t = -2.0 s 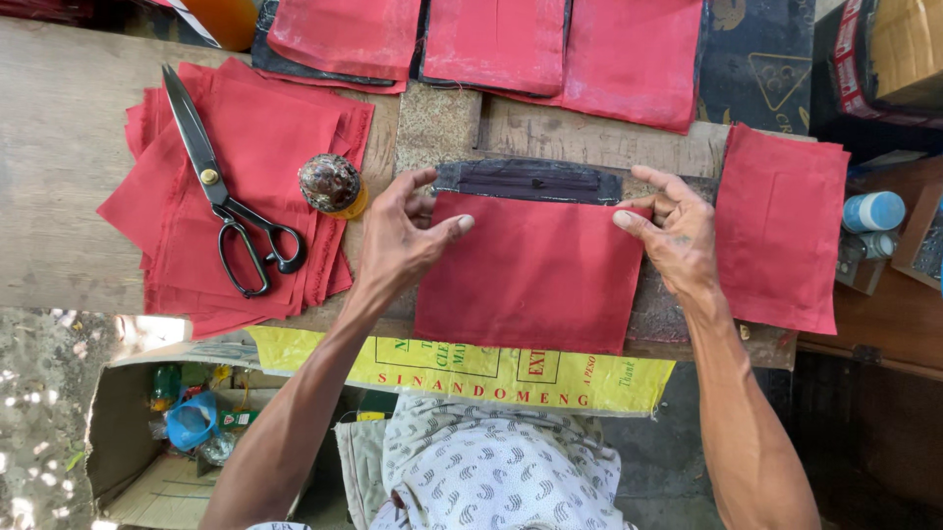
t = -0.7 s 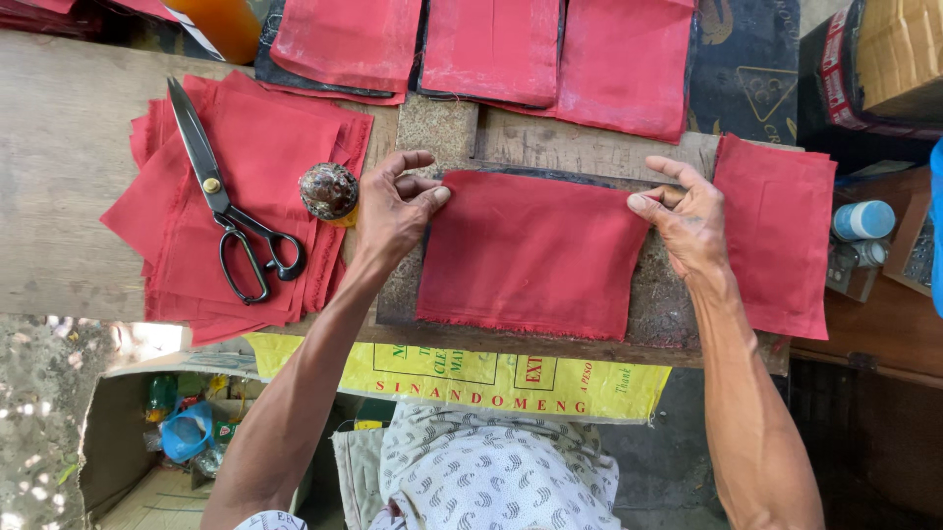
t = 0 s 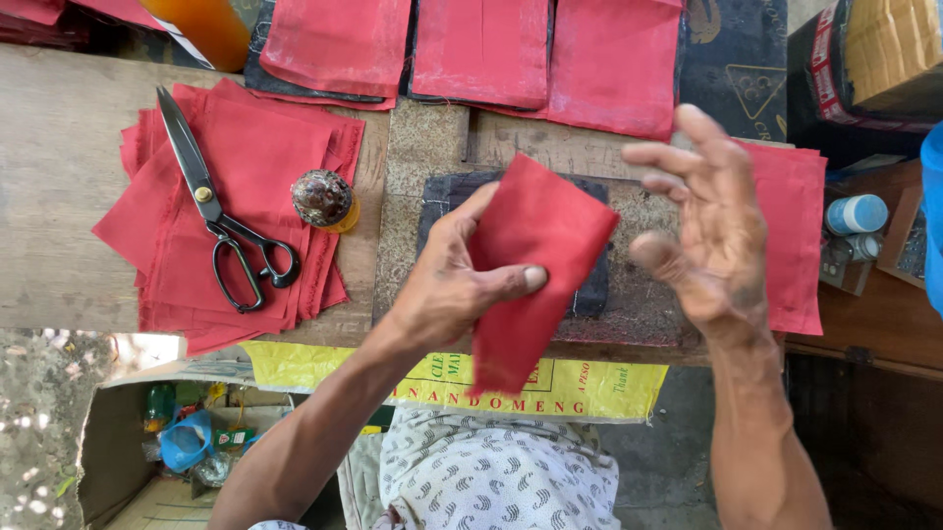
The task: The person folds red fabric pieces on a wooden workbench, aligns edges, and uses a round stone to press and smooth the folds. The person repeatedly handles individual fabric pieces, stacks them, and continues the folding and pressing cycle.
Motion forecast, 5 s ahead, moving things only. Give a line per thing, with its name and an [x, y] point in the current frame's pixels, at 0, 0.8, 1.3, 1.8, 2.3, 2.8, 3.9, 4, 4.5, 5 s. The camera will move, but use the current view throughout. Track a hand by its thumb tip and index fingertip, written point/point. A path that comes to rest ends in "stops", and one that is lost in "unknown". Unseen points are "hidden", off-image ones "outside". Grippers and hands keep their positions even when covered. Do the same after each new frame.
red fabric piece: [528, 265] [510, 281] [536, 289] [517, 242] [515, 236] [514, 235] stops
left hand: [559, 274]/[550, 181] [449, 228]/[432, 190] [439, 234]/[429, 195] [426, 187]/[418, 152] [444, 179]/[419, 144] [429, 174]/[419, 143] stops
right hand: [628, 258]/[675, 109] [597, 257]/[595, 194] [617, 250]/[619, 188] [600, 198]/[617, 154] [604, 194]/[618, 150] [603, 186]/[625, 146] stops

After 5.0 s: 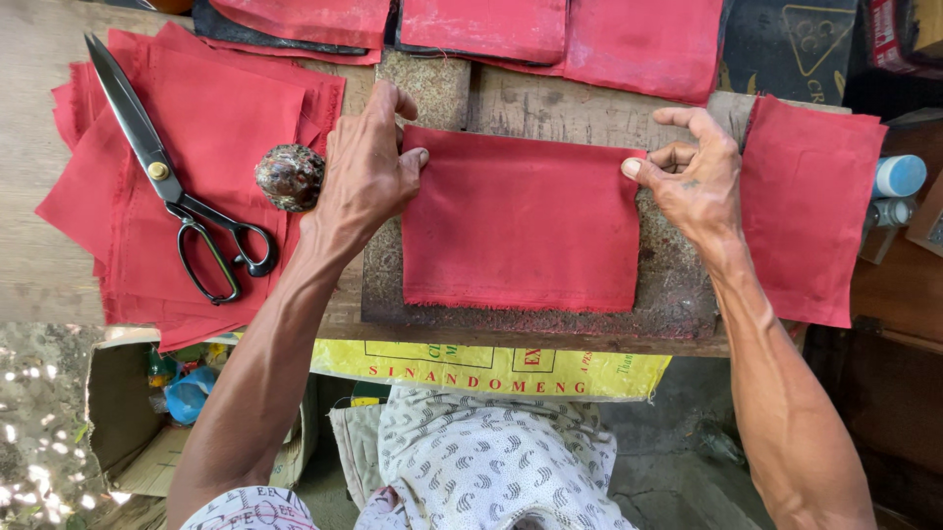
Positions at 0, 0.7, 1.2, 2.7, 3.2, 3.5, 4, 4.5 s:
left hand: [420, 154]/[406, 113] [403, 140]/[415, 118] [420, 161]/[427, 147] [517, 219]/[509, 162] [449, 297]/[436, 271] [484, 334]/[487, 303] [488, 347]/[494, 332] [474, 299]/[479, 321]
right hand: [626, 166]/[656, 117] [619, 166]/[660, 121] [645, 159]/[666, 110] [557, 214]/[569, 156] [634, 239]/[653, 189] [513, 339]/[528, 284] [531, 317]/[540, 274] [544, 295]/[537, 262]

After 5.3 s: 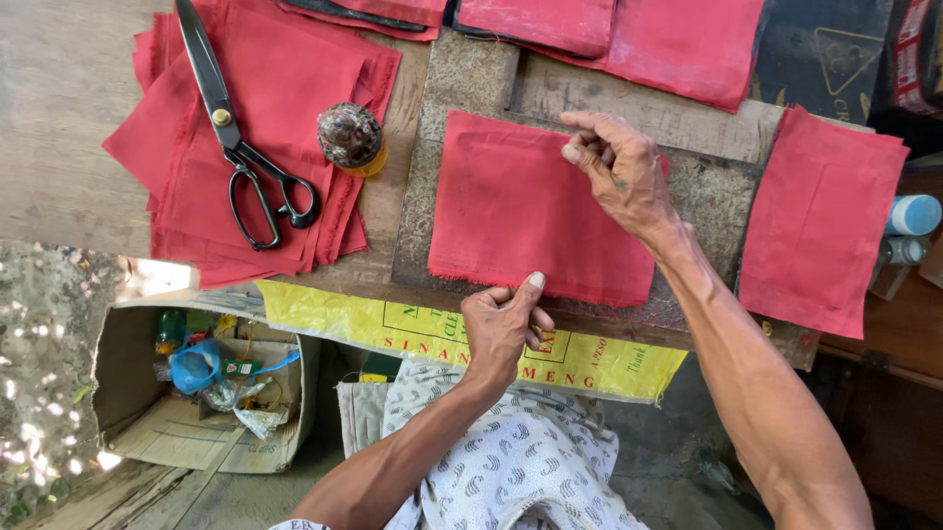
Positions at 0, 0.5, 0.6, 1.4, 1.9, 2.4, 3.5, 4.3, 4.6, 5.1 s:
red fabric piece: [547, 208] [547, 207] [545, 206] [559, 199] [565, 190] [567, 178] [566, 184] stops
left hand: [536, 276]/[538, 312] [536, 277]/[540, 309] [535, 277]/[539, 309] [496, 221]/[481, 242] [476, 226]/[475, 238] [474, 238]/[461, 249] [491, 248]/[482, 266] [506, 265]/[484, 299] [497, 271]/[490, 293] [459, 251]/[457, 272]
right hand: [560, 156]/[562, 120] [529, 220]/[578, 106] [528, 245]/[578, 122] [531, 289]/[569, 145] [536, 174]/[547, 118] [496, 202]/[515, 127] [491, 193]/[483, 137] [489, 192]/[482, 139] [474, 209]/[478, 139] [459, 226]/[481, 138]

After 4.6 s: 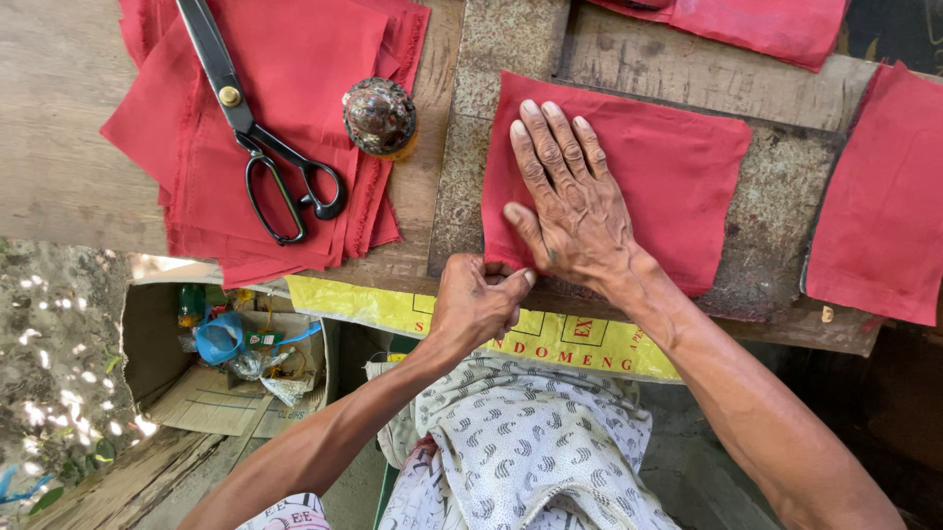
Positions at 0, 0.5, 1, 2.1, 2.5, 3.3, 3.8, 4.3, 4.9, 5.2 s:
red fabric piece: [611, 185] [611, 182] [610, 182] [610, 189] [612, 190] [608, 196] [620, 199] [596, 180] [582, 178] [589, 185]
left hand: [532, 272]/[524, 294] [491, 250]/[488, 271] [492, 257]/[483, 272] [491, 261]/[480, 276] [491, 267]/[478, 283] [504, 145]/[490, 98] [510, 96]/[512, 74] [502, 53]/[522, 34] [611, 215]/[639, 171] [620, 216]/[648, 171]
right hand: [509, 203]/[516, 124] [493, 224]/[520, 123] [502, 228]/[517, 134] [495, 257]/[515, 140] [498, 200]/[524, 118] [477, 238]/[501, 161] [470, 262]/[493, 200] [710, 274]/[744, 232] [658, 275]/[720, 212] [696, 283]/[753, 218]

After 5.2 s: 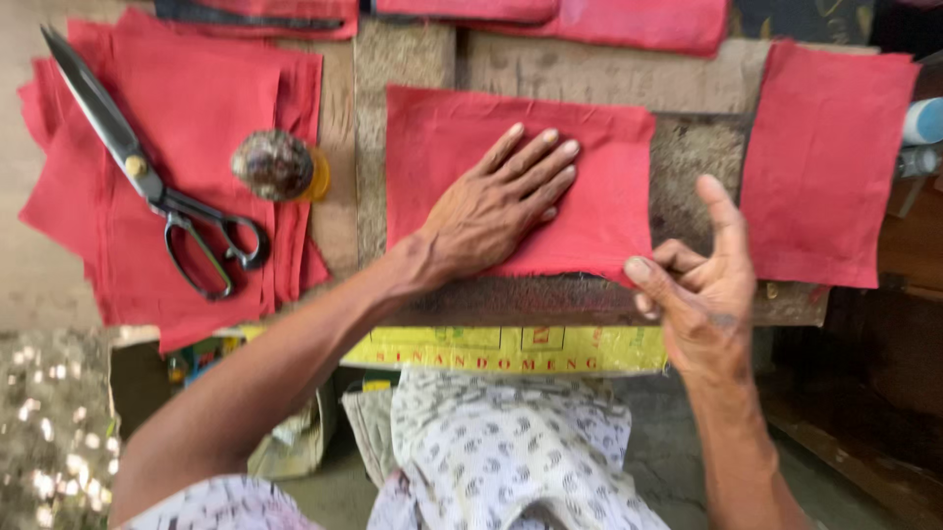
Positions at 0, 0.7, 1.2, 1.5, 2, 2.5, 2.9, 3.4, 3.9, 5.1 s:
round-topped pressing stone: [277, 165] [277, 165] [277, 165] [277, 165] [277, 165] [277, 165] [277, 165] [277, 165] [277, 165] [612, 231]
left hand: [557, 208]/[578, 157] [524, 183]/[565, 140] [595, 257]/[610, 182] [602, 291]/[613, 175] [621, 244]/[626, 153] [628, 228]/[636, 149] [636, 269]/[636, 145] [642, 273]/[633, 133] [360, 231]/[227, 201] [621, 273]/[648, 226]
right hand: [634, 267]/[691, 187] [630, 275]/[670, 209] [624, 277]/[665, 212] [624, 278]/[666, 213] [628, 276]/[670, 214] [634, 278]/[671, 218] [630, 274]/[668, 215] [613, 260]/[684, 146] [618, 292]/[646, 175] [655, 229]/[666, 138]

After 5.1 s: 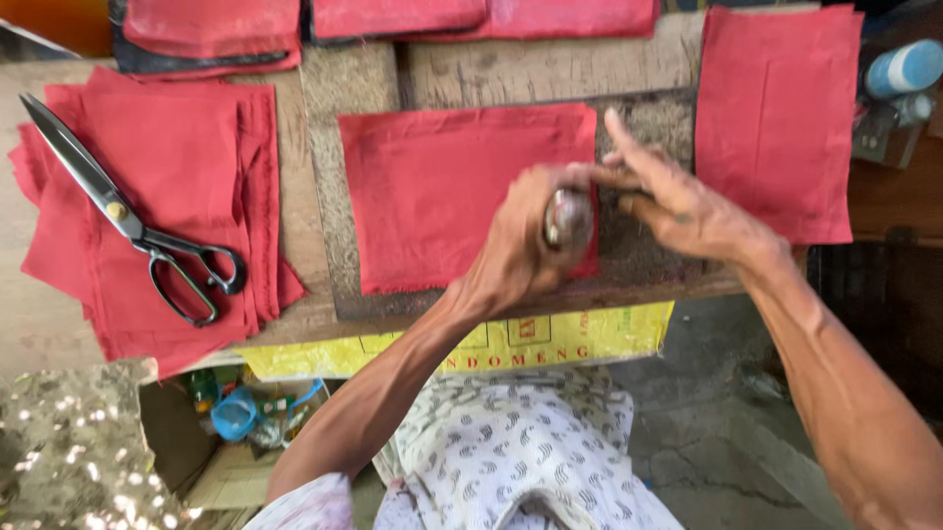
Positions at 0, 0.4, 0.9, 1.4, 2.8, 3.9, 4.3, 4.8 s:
red fabric piece: [471, 197] [466, 202] [480, 187] [484, 185] [492, 182] [490, 192] [484, 201] [482, 186]
round-topped pressing stone: [566, 218] [604, 285] [542, 287] [432, 292] [379, 133] [472, 91] [509, 88] [560, 66]
left hand: [581, 258]/[593, 208] [594, 277]/[619, 222] [553, 266]/[559, 210] [448, 271]/[422, 229] [414, 166]/[370, 113] [503, 128]/[496, 53] [537, 129]/[533, 53] [568, 120]/[591, 37]
right hand: [617, 209]/[604, 118] [630, 188]/[607, 106] [578, 225]/[618, 83] [573, 236]/[596, 99] [447, 190]/[441, 120] [478, 202]/[523, 123] [487, 208]/[562, 119] [493, 194]/[590, 112]

